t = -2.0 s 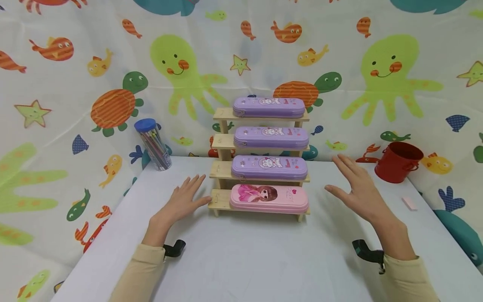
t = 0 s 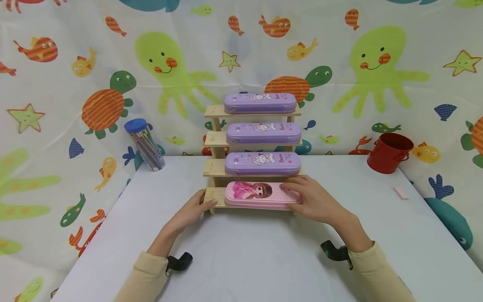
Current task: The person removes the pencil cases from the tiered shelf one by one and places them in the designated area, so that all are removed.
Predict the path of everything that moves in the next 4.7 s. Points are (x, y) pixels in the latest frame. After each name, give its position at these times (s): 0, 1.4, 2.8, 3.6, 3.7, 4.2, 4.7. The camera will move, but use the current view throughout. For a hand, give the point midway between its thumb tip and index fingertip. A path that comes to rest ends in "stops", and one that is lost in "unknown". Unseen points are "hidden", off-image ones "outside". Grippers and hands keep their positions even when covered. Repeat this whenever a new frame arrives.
pink pencil case with girl picture: (263, 194) (328, 193) (315, 169) (306, 172) stops
right hand: (279, 199) (349, 194) (323, 183) (304, 186) (306, 184) (300, 161) (286, 167)

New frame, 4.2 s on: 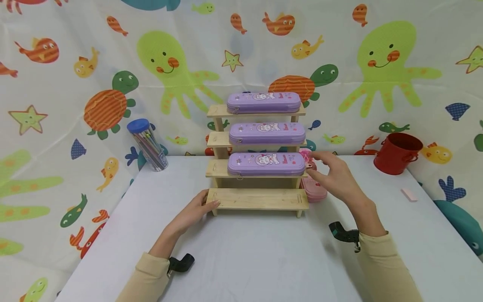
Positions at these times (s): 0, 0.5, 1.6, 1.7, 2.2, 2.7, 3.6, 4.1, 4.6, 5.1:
purple cartoon pencil case: (266, 164) (265, 164) (279, 169) (283, 169) (314, 167) (338, 167) (352, 159) (341, 164) (334, 169) (333, 171)
right hand: (304, 162) (290, 168) (303, 179) (307, 179) (335, 173) (362, 171) (365, 165) (351, 172) (339, 183) (336, 187)

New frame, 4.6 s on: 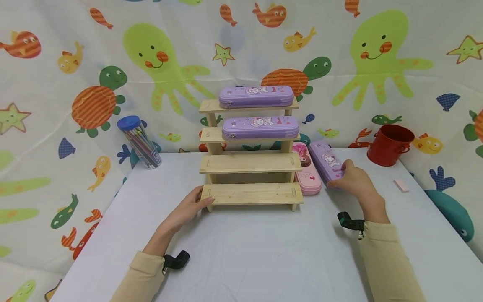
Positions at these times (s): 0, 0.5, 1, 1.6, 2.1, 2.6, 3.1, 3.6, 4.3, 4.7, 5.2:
purple cartoon pencil case: (260, 128) (260, 128) (260, 128) (260, 128) (260, 128) (260, 128) (258, 129) (258, 132) (279, 136) (298, 135) (330, 136)
right hand: (333, 177) (329, 181) (329, 173) (316, 151) (295, 132) (285, 128) (278, 131) (279, 135) (299, 139) (320, 140) (354, 145)

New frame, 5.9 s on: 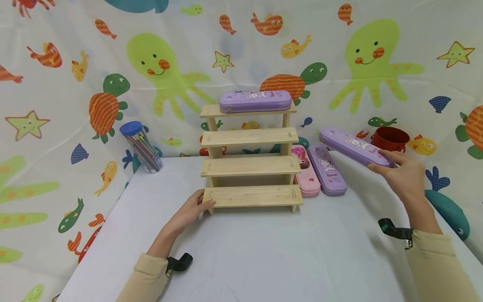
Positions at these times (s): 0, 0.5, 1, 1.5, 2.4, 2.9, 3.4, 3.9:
purple cartoon pencil case: (356, 148) (359, 157) (354, 164) (351, 168) stops
right hand: (374, 156) (373, 164) (364, 175) (359, 185) (333, 154) (309, 126) (292, 108) (278, 100)

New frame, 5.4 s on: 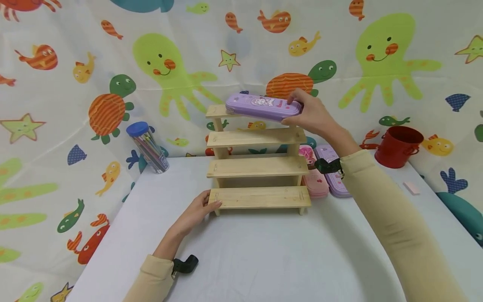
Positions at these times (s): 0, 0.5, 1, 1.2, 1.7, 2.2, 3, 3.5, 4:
purple cartoon pencil case: (264, 107) (287, 111) (318, 117) (330, 120) (361, 129) (380, 147) (385, 162) (381, 175) (372, 196)
right hand: (282, 112) (307, 116) (340, 125) (353, 130) (383, 142) (402, 162) (407, 176) (405, 188) (398, 205)

